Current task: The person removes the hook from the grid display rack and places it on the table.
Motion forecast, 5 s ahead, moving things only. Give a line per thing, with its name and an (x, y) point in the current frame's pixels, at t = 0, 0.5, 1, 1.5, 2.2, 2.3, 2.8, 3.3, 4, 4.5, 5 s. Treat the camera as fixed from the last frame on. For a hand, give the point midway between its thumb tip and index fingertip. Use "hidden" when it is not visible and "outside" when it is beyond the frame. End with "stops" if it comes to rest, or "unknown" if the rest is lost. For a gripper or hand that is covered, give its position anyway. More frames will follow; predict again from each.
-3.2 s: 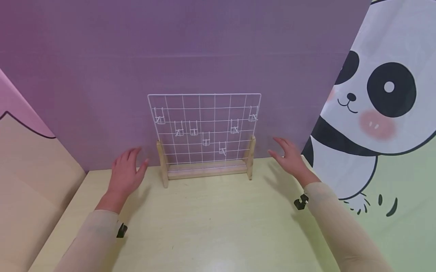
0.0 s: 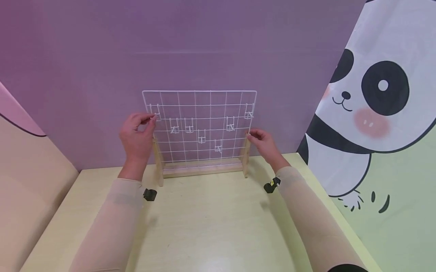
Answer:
small white wire hook: (155, 114) (152, 109) (147, 118) (151, 129) (164, 148) (165, 149) (169, 159) (172, 167) (176, 174) stops
left hand: (151, 116) (146, 109) (140, 119) (146, 133) (159, 151) (160, 152) (163, 162) (165, 169) (168, 177) stops

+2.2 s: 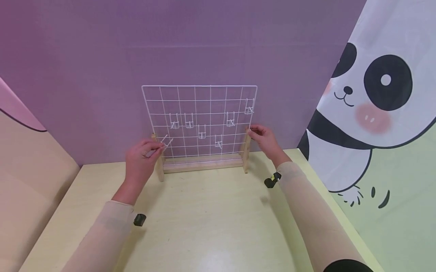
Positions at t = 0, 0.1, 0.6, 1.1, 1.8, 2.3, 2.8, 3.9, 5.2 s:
small white wire hook: (164, 144) (165, 145) (169, 155) (173, 163) (176, 170) (177, 171) (176, 173) stops
left hand: (159, 147) (160, 148) (163, 158) (166, 165) (168, 173) (168, 173) (167, 175) (167, 179) (166, 181)

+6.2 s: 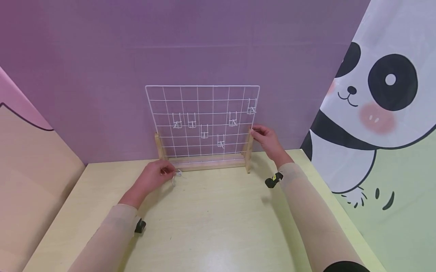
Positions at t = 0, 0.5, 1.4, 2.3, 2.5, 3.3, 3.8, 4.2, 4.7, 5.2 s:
small white wire hook: (177, 122) (177, 122) (177, 122) (177, 123) (177, 123) (174, 116) (173, 118) (172, 125) (176, 135) (181, 141)
left hand: (170, 172) (171, 163) (170, 131) (171, 128) (171, 128) (168, 122) (166, 124) (165, 130) (168, 139) (173, 146)

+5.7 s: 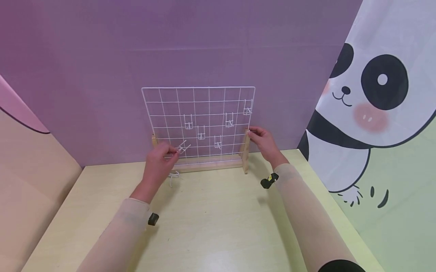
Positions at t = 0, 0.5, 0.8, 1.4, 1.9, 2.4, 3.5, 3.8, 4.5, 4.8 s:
small white wire hook: (183, 148) (185, 154) (187, 157) (189, 161) (190, 165) (191, 167) (192, 170) stops
left hand: (173, 153) (176, 159) (177, 161) (180, 164) (182, 167) (182, 170) (181, 174) (181, 174) (183, 177) (183, 178)

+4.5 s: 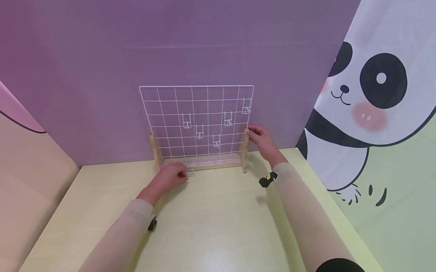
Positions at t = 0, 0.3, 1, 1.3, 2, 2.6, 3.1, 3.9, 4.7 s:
left hand: (181, 177) (182, 178) (182, 179) (182, 179) (182, 179) (181, 179) (181, 172) (179, 149) (183, 131)

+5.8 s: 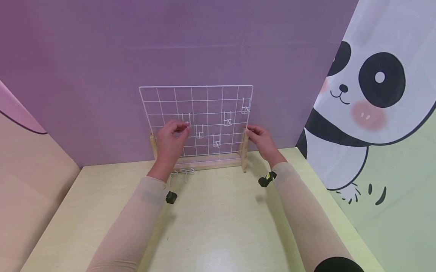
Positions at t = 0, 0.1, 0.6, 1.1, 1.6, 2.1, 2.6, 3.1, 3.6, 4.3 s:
small white wire hook: (187, 122) (186, 122) (182, 116) (180, 118) (179, 123) (177, 132) (179, 138) (182, 144) (188, 147) (196, 151)
left hand: (184, 127) (183, 126) (177, 120) (175, 121) (174, 127) (173, 136) (174, 142) (177, 148) (181, 151) (187, 155)

